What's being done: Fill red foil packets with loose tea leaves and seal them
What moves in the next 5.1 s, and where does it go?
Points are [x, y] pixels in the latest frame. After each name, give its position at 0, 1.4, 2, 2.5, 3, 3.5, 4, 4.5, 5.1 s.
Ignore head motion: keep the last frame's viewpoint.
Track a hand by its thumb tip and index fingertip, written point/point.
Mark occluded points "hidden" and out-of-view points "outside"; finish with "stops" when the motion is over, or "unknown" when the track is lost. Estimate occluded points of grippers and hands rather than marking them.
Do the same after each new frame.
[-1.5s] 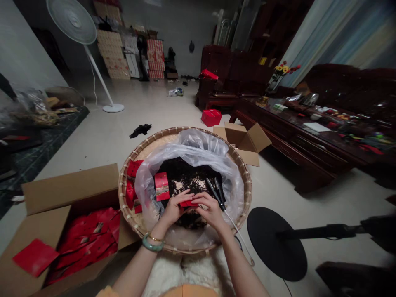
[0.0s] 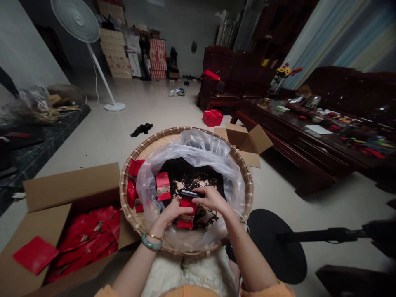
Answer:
red foil packet: [186, 214] [183, 213] [181, 212] [181, 209] [184, 207] [182, 210] [182, 212] stops
black handheld heat sealer: [196, 196] [195, 195] [191, 195] [192, 194] [202, 188] [196, 195] [194, 195] [206, 191] [212, 200]
left hand: [194, 211]/[193, 202] [182, 189]/[187, 193] [179, 189]/[185, 192] [180, 188]/[190, 192] [184, 191]/[193, 200] [184, 191]/[190, 200] [187, 195]/[186, 201] [185, 194]/[185, 195] [184, 193]/[184, 197]
right hand: [193, 202]/[190, 193] [192, 199]/[188, 192] [190, 198]/[189, 191] [190, 196]/[188, 189] [198, 190]/[196, 186] [193, 197]/[192, 191] [193, 198]/[192, 190] [201, 192]/[203, 185] [187, 197]/[186, 200]

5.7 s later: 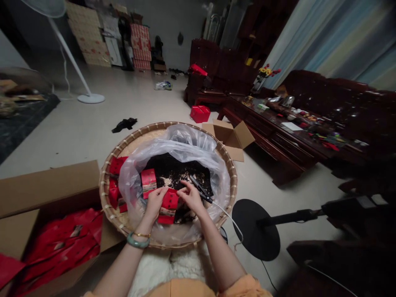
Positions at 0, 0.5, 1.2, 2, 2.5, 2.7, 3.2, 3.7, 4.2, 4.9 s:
red foil packet: [168, 205] [136, 174] hidden hidden hidden hidden hidden hidden hidden hidden
red foil packet: [148, 182] [154, 180] [161, 178] [162, 187] [168, 186] [172, 181] [177, 183] [177, 187] [176, 190] [152, 183]
left hand: [170, 187]/[171, 190] [154, 188]/[145, 178] [158, 186]/[160, 183] [162, 186]/[162, 182] [165, 189]/[167, 182] [163, 188]/[165, 187] [164, 186]/[164, 194] [164, 186]/[167, 188] [170, 197]/[177, 182] [158, 183]/[147, 176]
right hand: [176, 192]/[177, 183] [158, 178]/[170, 159] [168, 182]/[170, 171] [171, 184]/[168, 173] [174, 183]/[172, 185] [184, 178]/[184, 180] [184, 182]/[183, 181] [184, 184]/[178, 184] [180, 188]/[173, 190] [169, 188]/[170, 182]

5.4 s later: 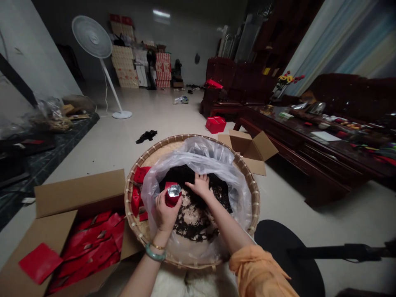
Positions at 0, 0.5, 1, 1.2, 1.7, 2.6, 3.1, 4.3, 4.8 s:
red foil packet: [173, 195] [174, 196] [174, 196] [173, 196] [180, 198] [183, 202] [181, 203] [189, 209] [187, 208]
handful of dark tea leaves: hidden [187, 174] [191, 185] [196, 196] [201, 196] [192, 195] [181, 200] hidden hidden
left hand: [180, 196]/[169, 189] [180, 197]/[170, 189] [180, 197]/[169, 189] [180, 197]/[170, 189] [185, 200]/[177, 191] [187, 206]/[182, 192] [188, 203]/[180, 191] [196, 215]/[192, 206] [192, 211]/[189, 204]
right hand: [186, 183]/[194, 172] [178, 185]/[180, 175] [184, 184]/[185, 180] [198, 184]/[192, 185] [205, 186]/[202, 186] [208, 181]/[194, 181] [214, 181]/[202, 179] [189, 202]/[187, 202] [189, 207]/[190, 204]

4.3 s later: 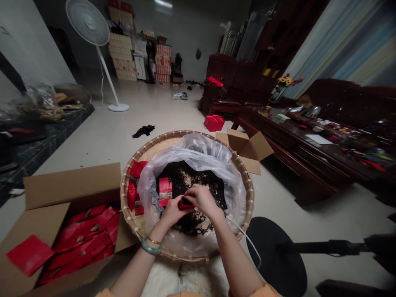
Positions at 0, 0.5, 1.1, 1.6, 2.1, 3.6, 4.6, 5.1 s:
black handheld heat sealer: [219, 203] [219, 203] [219, 203] [219, 203] [219, 203] [219, 203] [219, 203] [211, 200]
red foil packet: [186, 204] [183, 203] [185, 204] [187, 204] [187, 203] [188, 209] [186, 212] [186, 212]
right hand: [186, 197]/[183, 197] [186, 202]/[187, 199] [192, 209]/[188, 209] [201, 193]/[196, 191] [191, 195]/[185, 195] [193, 200]/[194, 201] [190, 201]/[191, 203] [204, 194]/[201, 190]

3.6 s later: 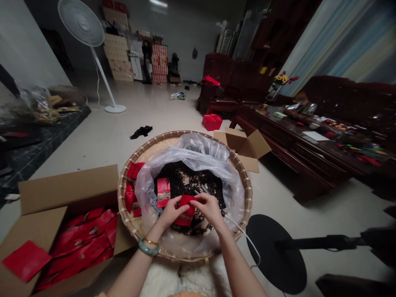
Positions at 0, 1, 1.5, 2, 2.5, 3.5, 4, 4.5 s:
black handheld heat sealer: [205, 191] [205, 191] [208, 200] [206, 193] [206, 193] [204, 200] hidden hidden
left hand: [189, 206]/[189, 201] [190, 208]/[190, 198] [190, 208]/[188, 204] [182, 209]/[190, 200] [185, 209]/[190, 201] [189, 207]/[187, 204] [191, 211]/[189, 207] [188, 205]/[189, 204]
right hand: [191, 201]/[191, 201] [188, 201]/[189, 203] [202, 193]/[199, 190] [192, 209]/[189, 212] [190, 209]/[191, 208] [203, 183]/[204, 173] [187, 211]/[185, 206] [190, 200]/[190, 203]

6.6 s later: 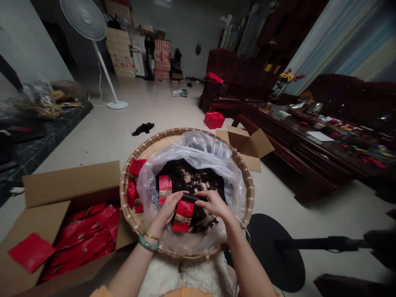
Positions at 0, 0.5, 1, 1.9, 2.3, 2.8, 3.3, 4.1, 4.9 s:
black handheld heat sealer: [197, 199] [196, 199] [194, 198] [194, 199] [201, 197] [208, 199] [214, 204] stops
red foil packet: [183, 215] [181, 217] [179, 217] [179, 216] [183, 211] [182, 209] [180, 214] [111, 189] hidden
red foil packet: [165, 188] [165, 188] [165, 188] [165, 188] [165, 188] [165, 188] [165, 188] [165, 188] [176, 188]
left hand: [184, 192]/[189, 193] [183, 192]/[187, 195] [182, 190]/[186, 194] [181, 191]/[185, 191] [192, 206]/[192, 195] [187, 195]/[184, 195] [183, 194]/[183, 199] [169, 194]/[158, 183] [174, 191]/[176, 186]
right hand: [196, 203]/[191, 196] [195, 203]/[190, 197] [193, 202]/[188, 195] [193, 202]/[189, 195] [200, 200]/[197, 194] [203, 193]/[202, 190] [188, 198]/[186, 202] [174, 184]/[171, 175] [186, 190]/[181, 183]

